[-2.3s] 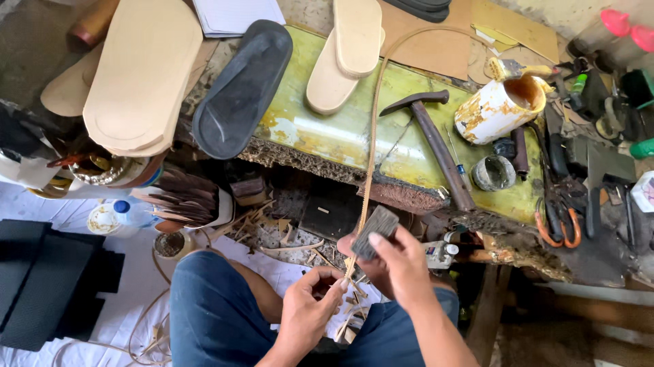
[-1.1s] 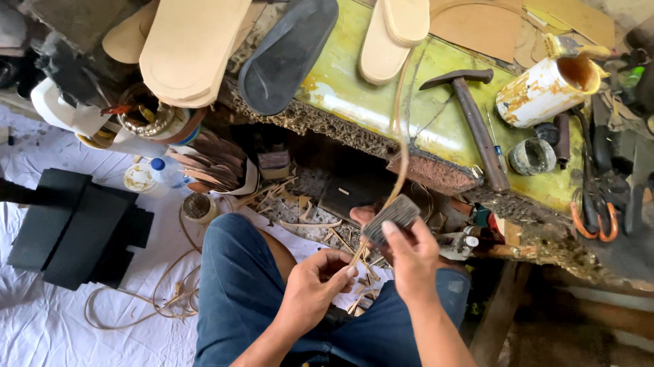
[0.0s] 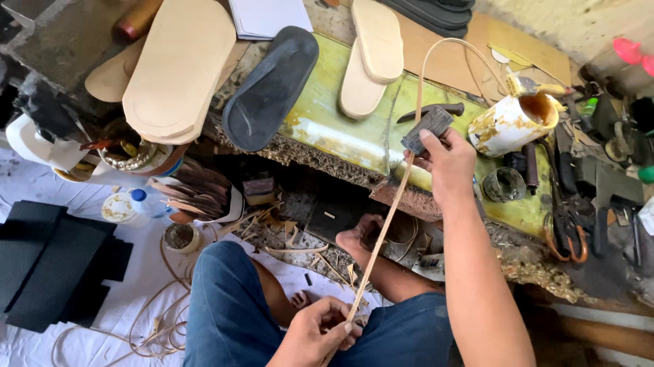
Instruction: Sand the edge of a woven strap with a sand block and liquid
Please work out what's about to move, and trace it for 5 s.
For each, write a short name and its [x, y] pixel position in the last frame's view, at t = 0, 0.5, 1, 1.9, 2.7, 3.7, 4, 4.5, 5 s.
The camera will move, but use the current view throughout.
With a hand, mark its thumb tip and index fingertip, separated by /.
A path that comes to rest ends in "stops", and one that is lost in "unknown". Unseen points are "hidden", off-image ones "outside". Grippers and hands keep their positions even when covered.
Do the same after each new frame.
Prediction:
dark gray sanding block: [427, 128] [446, 196] [531, 173] [376, 193] [402, 136] [380, 216] [435, 136] [554, 182] [529, 198]
thin tan woven strap: [407, 173] [384, 163] [379, 171] [369, 168] [374, 167] [373, 173] [402, 162] [427, 141] [427, 142]
left hand: [350, 319]/[349, 318] [345, 312]/[351, 298] [345, 289]/[346, 287] [319, 312]/[319, 304] [292, 330]/[295, 322] [329, 301]/[328, 289] [339, 281]/[342, 282] [361, 252]/[365, 252] [366, 260]/[368, 259]
right hand: [424, 132]/[422, 130] [436, 198]/[436, 188] [527, 181]/[535, 187] [373, 198]/[372, 190] [396, 138]/[396, 138] [377, 222]/[374, 217] [426, 143]/[428, 136] [546, 187]/[549, 192] [519, 203]/[513, 200]

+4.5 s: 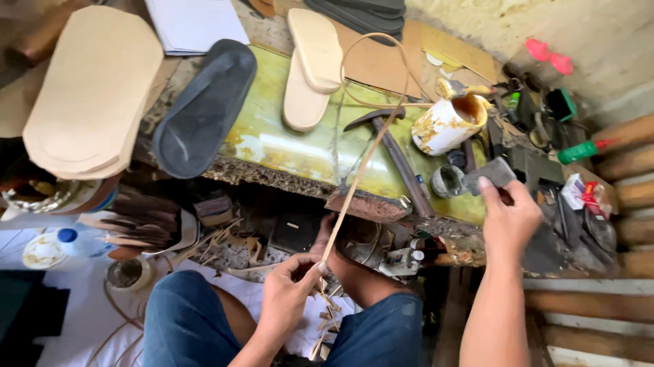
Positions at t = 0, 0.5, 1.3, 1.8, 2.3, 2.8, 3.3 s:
dark gray sanding block: [489, 175] [470, 194] [378, 197] [363, 246] [365, 286] [365, 327] [491, 198]
thin tan woven strap: [373, 148] [373, 149] [382, 156] [376, 162] [379, 174] [379, 172] [348, 174]
left hand: [321, 266]/[325, 265] [327, 274]/[329, 272] [326, 294]/[326, 290] [325, 243]/[332, 249] [355, 240]/[354, 245] [352, 241]/[352, 246] [322, 317]/[325, 311]
right hand: [483, 181]/[486, 185] [462, 200]/[457, 196] [374, 204]/[370, 197] [361, 254]/[358, 250] [364, 293]/[355, 275] [359, 335]/[352, 316] [499, 198]/[524, 183]

